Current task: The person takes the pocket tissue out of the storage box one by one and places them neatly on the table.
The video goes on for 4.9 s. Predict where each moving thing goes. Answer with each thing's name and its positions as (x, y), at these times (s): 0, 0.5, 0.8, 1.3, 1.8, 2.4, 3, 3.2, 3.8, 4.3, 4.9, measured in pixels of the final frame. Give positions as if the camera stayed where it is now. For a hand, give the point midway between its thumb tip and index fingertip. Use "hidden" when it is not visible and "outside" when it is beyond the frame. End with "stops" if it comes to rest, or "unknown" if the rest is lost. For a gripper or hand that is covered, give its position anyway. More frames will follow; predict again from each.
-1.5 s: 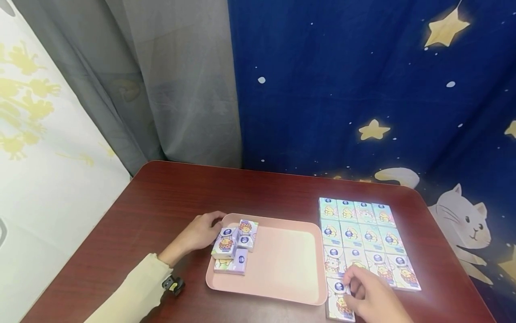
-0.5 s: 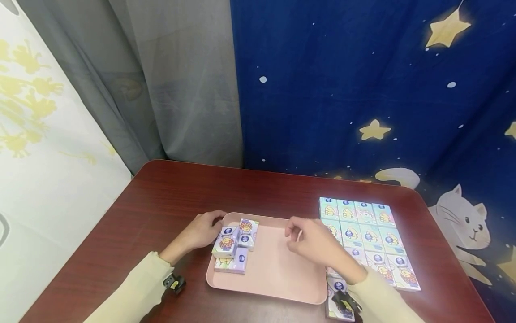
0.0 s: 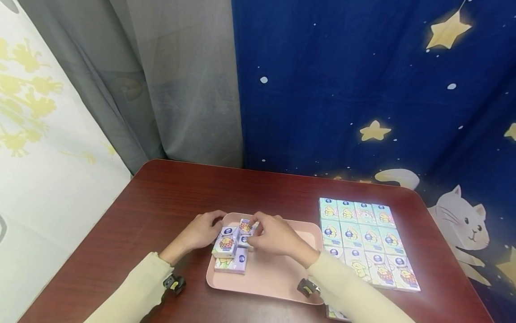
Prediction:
purple tissue pack with cartoon print: (226, 240) (226, 241) (226, 241) (238, 240) (269, 240) (306, 244) (335, 263) (343, 270) (364, 296) (366, 300) (368, 305)
right hand: (245, 235) (225, 239) (226, 241) (239, 237) (268, 234) (306, 239) (336, 259) (343, 267) (364, 290) unknown

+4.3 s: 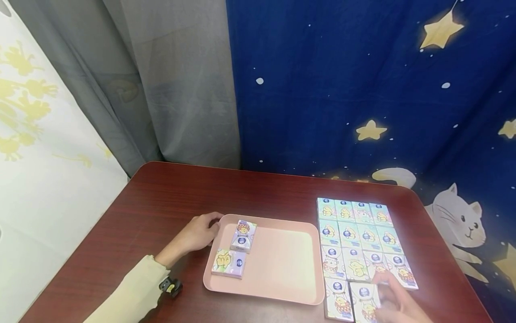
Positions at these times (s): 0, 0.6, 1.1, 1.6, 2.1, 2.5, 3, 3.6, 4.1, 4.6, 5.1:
purple tissue pack with cartoon print: (244, 234) (244, 234) (244, 234) (244, 234) (244, 234) (244, 234) (244, 234) (243, 236) (253, 241) (262, 244) (278, 246)

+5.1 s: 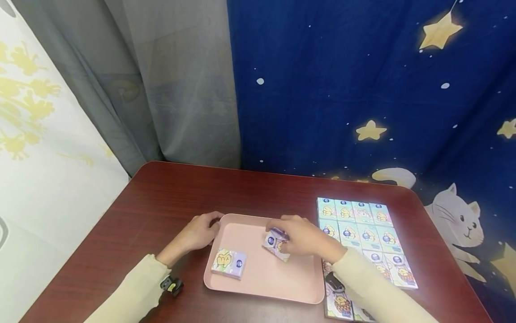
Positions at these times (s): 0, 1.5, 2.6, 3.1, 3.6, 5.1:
purple tissue pack with cartoon print: (278, 245) (332, 254) (385, 290) hidden hidden hidden
right hand: (270, 239) (330, 247) (382, 281) unknown

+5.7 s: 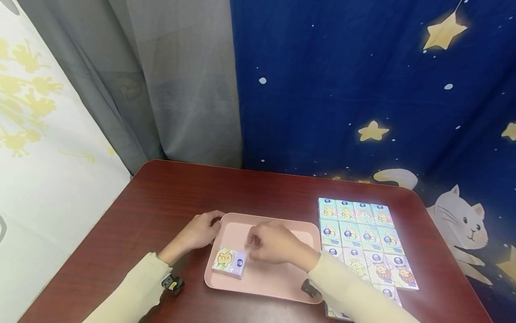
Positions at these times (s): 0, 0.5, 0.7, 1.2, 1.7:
purple tissue pack with yellow cartoon character: (229, 261) (228, 264) (228, 267) (241, 261) (271, 247)
right hand: (247, 251) (230, 268) (229, 269) (244, 263) (264, 246)

